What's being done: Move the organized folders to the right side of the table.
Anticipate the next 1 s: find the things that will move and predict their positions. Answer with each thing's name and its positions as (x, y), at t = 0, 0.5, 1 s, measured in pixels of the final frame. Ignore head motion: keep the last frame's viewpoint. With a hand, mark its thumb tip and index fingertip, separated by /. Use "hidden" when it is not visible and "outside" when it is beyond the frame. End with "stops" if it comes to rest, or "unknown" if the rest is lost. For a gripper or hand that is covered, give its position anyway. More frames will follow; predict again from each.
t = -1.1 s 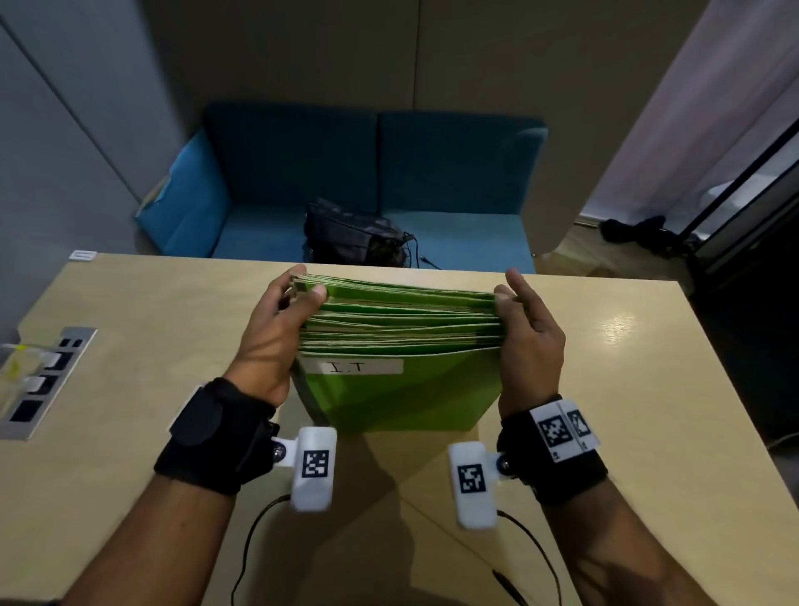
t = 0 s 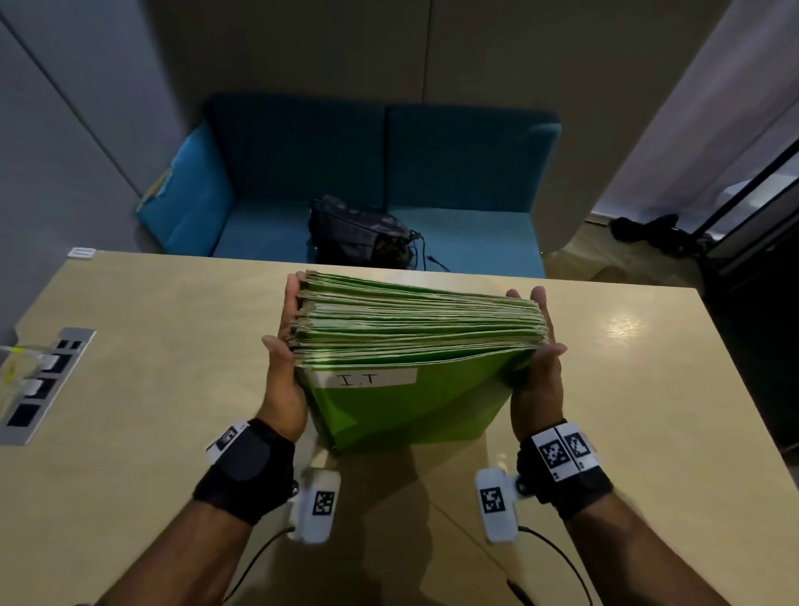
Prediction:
stack of green folders: (412, 362) (411, 365) (460, 388)
left hand: (293, 326)/(302, 278) (316, 335)/(327, 298) (385, 335)/(389, 341)
right hand: (542, 327)/(529, 296) (507, 345)/(500, 328) (540, 336)/(534, 348)

